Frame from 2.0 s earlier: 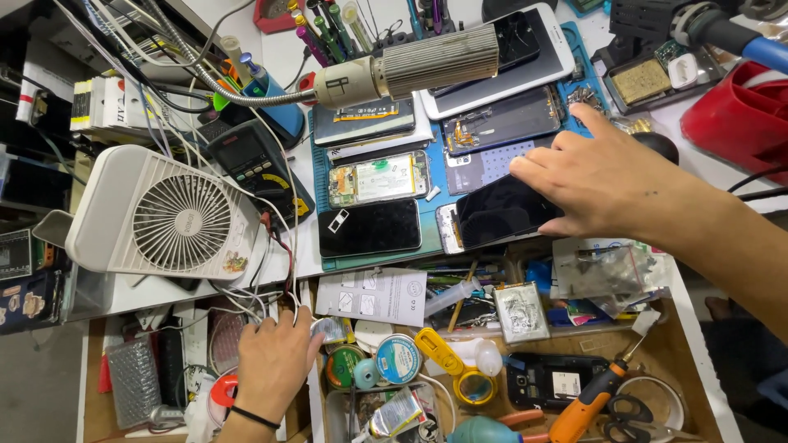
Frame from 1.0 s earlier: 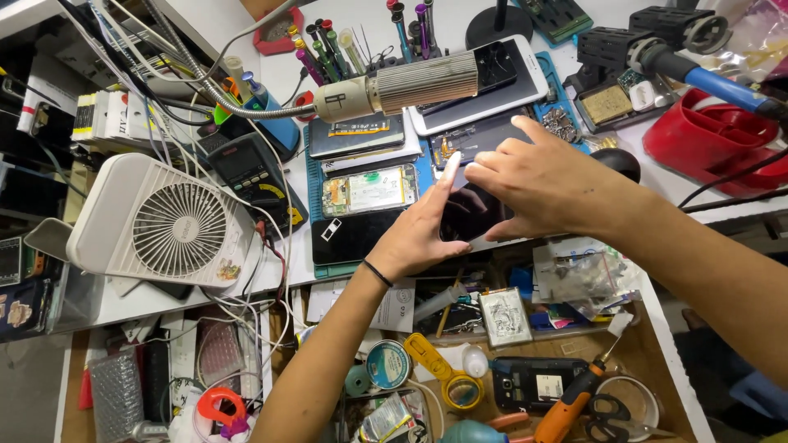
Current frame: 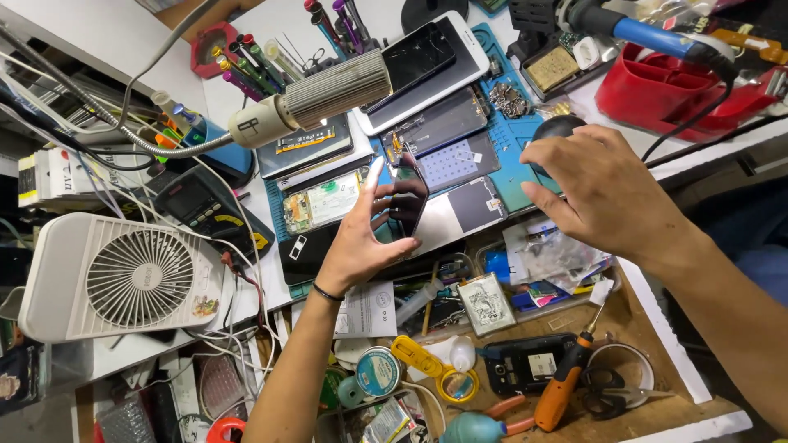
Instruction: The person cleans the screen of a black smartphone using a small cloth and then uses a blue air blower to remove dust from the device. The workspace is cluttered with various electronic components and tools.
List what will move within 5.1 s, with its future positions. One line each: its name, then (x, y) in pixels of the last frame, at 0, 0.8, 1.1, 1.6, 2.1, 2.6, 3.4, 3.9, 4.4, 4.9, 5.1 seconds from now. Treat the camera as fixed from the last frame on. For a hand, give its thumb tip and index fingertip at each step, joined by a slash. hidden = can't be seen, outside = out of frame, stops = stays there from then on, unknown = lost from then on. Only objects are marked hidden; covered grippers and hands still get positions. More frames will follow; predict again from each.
black smartphone screen panel: (404, 199) (419, 209) (412, 208) (419, 212) stops
left hand: (420, 241)/(380, 163) (424, 248)/(388, 159) (395, 255)/(357, 176) (329, 287)/(312, 220) (336, 280)/(326, 212) (366, 271)/(366, 237) (400, 290)/(383, 248) (395, 296)/(390, 245) (390, 300)/(389, 246) (382, 297)/(391, 246) (381, 298)/(391, 245)
right hand: (528, 192)/(528, 164) (449, 223)/(428, 192) (442, 229)/(430, 202) (445, 232)/(410, 199) (449, 231)/(412, 199) (452, 232)/(413, 198) stops

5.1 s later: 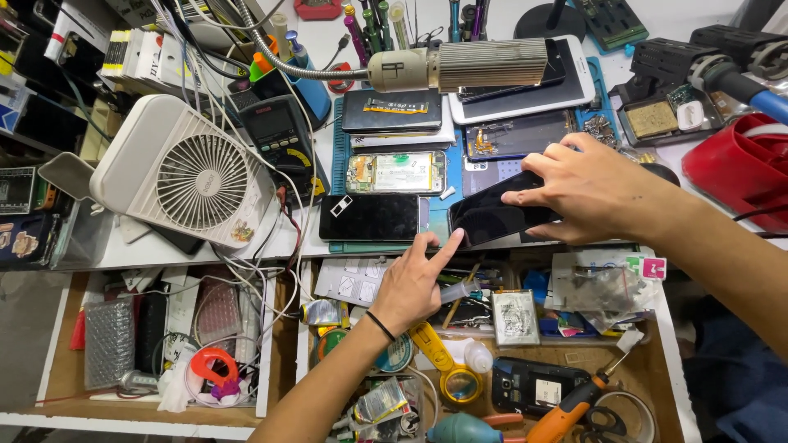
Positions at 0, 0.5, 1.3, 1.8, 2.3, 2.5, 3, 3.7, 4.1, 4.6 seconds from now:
black smartphone screen panel: (502, 210) (511, 209) (519, 196) (522, 196) (513, 203) (514, 205) (513, 196) (503, 198) stops
blue rubber air blower: (464, 429) (464, 429) (464, 429) (464, 429) (464, 429) (464, 429) (464, 429) (455, 429) (452, 414) (612, 361)
left hand: (428, 279)/(458, 232) (504, 254)/(493, 169) (513, 239)/(498, 143) (512, 239)/(500, 144) (513, 241)/(495, 146) (513, 240)/(495, 145) (512, 236)/(491, 135) (503, 236)/(487, 149) (503, 238)/(485, 163) (502, 237)/(484, 160)
right hand: (531, 240)/(501, 196) (537, 237)/(505, 194) (600, 223)/(570, 158) (577, 202)/(590, 136) (519, 235)/(499, 156) (518, 238)/(514, 166) (509, 343)/(499, 327) outside outside/(440, 407) (647, 404)/(630, 309)

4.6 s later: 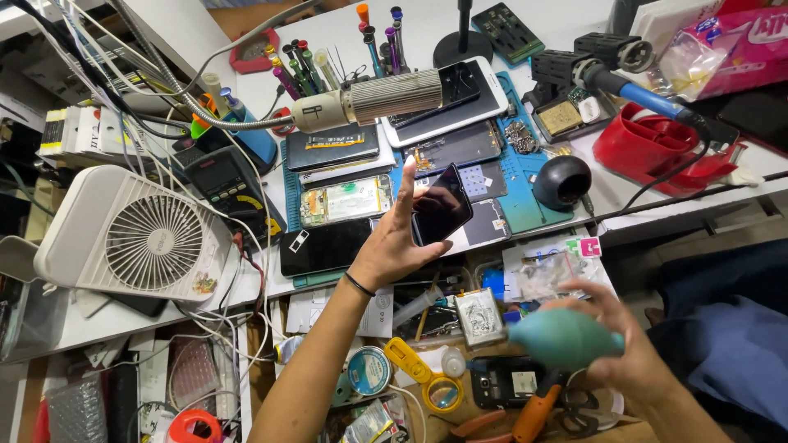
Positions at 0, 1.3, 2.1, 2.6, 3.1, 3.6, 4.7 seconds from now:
blue rubber air blower: (564, 338) (521, 181) (517, 182) (519, 181) (516, 181) (520, 181) (515, 177)
left hand: (447, 244)/(408, 178) (453, 241)/(418, 153) stops
right hand: (589, 370)/(568, 287) (503, 167)/(506, 165) (493, 171)/(503, 180) (495, 168)/(502, 173) (495, 169)/(500, 173) (501, 166)/(510, 177) (490, 166)/(498, 174)

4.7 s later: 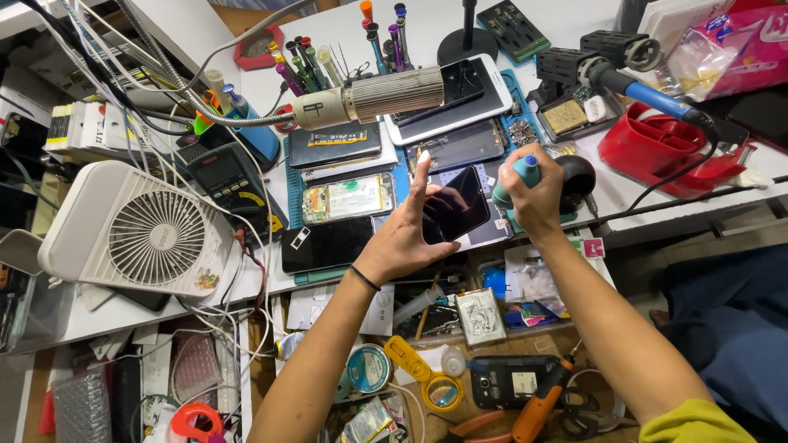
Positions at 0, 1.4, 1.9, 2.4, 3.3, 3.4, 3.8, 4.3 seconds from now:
blue rubber air blower: (518, 178) (455, 430) stops
left hand: (458, 247)/(425, 151) (456, 245)/(428, 161) (457, 246)/(422, 155) (395, 232)/(383, 187) (402, 297)/(414, 245) (403, 299)/(414, 245) (400, 304)/(413, 245) (398, 305)/(413, 246)
right hand: (493, 167)/(501, 175) (454, 426)/(443, 389) (474, 237)/(456, 200) (467, 236)/(458, 210) stops

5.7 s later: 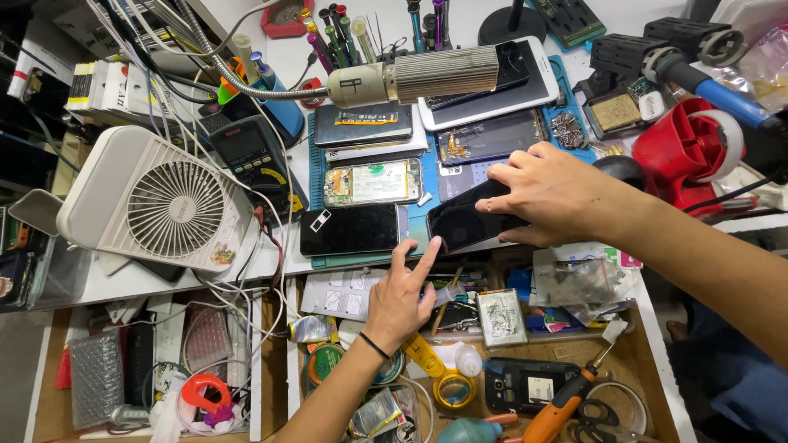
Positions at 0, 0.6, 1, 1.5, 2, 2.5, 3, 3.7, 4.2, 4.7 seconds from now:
left hand: (428, 288)/(438, 239) (422, 292)/(438, 240) (420, 294)/(439, 240) (420, 297)/(439, 240) (417, 298)/(439, 240) (416, 299)/(440, 241) (415, 300)/(440, 241) (409, 293)/(439, 240) stops

